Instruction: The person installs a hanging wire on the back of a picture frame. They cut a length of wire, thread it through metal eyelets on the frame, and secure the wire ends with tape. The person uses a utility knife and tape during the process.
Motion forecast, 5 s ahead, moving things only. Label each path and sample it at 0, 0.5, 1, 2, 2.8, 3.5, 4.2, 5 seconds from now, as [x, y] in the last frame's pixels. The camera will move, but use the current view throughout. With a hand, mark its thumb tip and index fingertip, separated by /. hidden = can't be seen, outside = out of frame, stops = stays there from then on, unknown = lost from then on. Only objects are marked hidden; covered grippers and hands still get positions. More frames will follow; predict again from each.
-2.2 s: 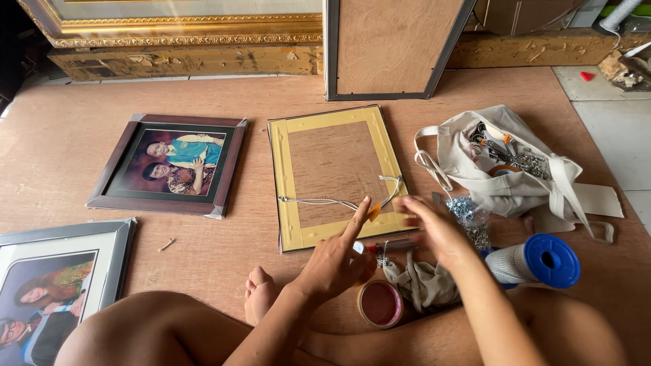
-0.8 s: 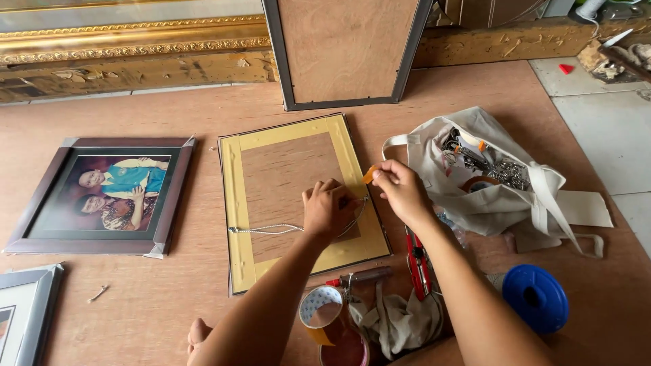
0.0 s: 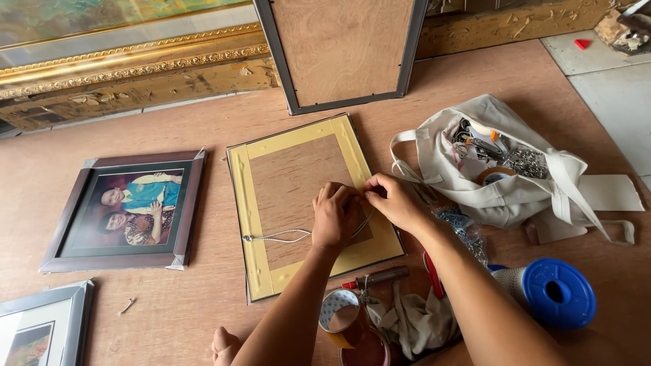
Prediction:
right hand: [365, 195]/[363, 190] [363, 199]/[364, 183] [367, 201]/[357, 169] [373, 195]/[366, 167] [367, 198]/[362, 174] [367, 199]/[364, 176] [358, 217]/[367, 205] [364, 207]/[371, 203]

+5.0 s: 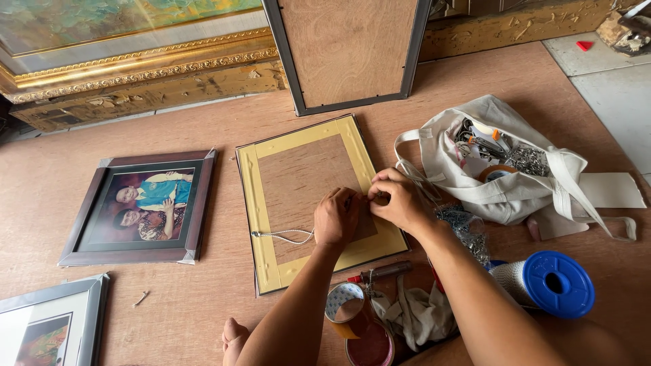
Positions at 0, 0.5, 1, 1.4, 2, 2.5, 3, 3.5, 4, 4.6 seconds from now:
white hanging wire: [302, 235] [302, 235] [304, 237] [304, 235] [304, 236] [304, 236] [300, 236] [333, 236] [325, 238] [338, 229]
red utility knife: [437, 279] [437, 279] [437, 279] [437, 279] [437, 279] [437, 279] [437, 279] [437, 279] [437, 279] [425, 250]
left hand: [360, 197]/[355, 202] [359, 197]/[356, 201] [361, 198]/[357, 202] [359, 196]/[355, 200] [360, 197]/[356, 201] [359, 196]/[355, 200] [357, 194]/[356, 200] [335, 274]/[328, 245] [332, 275]/[323, 245] [338, 249]/[335, 245]
right hand: [368, 203]/[374, 199] [374, 192]/[374, 192] [366, 188]/[368, 185] [373, 199]/[369, 192] [371, 195]/[368, 195] [371, 198]/[366, 197] [368, 201]/[372, 199] [387, 220]/[382, 199] [384, 279]/[375, 257] [421, 253]/[443, 239]

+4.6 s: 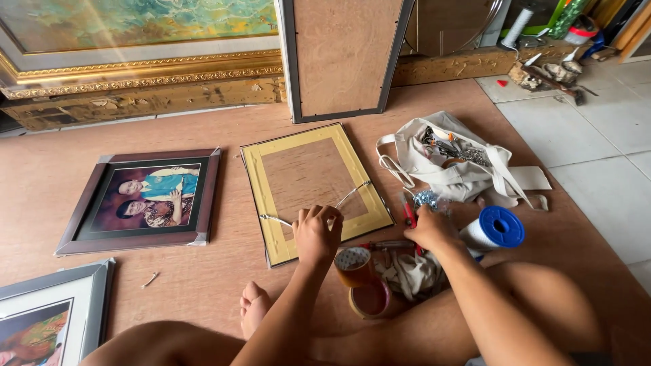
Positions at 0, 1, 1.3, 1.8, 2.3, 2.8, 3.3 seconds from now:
white hanging wire: [340, 203] [294, 226] [287, 227] [288, 229] [291, 229] stops
red utility knife: [410, 213] [387, 174] [383, 175] [369, 182] [370, 180] [372, 181] [376, 173]
left hand: [340, 220]/[337, 217] [347, 184]/[347, 185] [344, 185]/[344, 185] [342, 182]/[340, 184] [346, 182]/[342, 187] [343, 184]/[340, 189] [335, 180]/[334, 186]
right hand: [403, 228]/[418, 218] [367, 201]/[368, 207] [364, 204]/[365, 207] [357, 208]/[358, 212] [354, 208]/[358, 216] [353, 207]/[357, 215] [360, 198]/[359, 207]

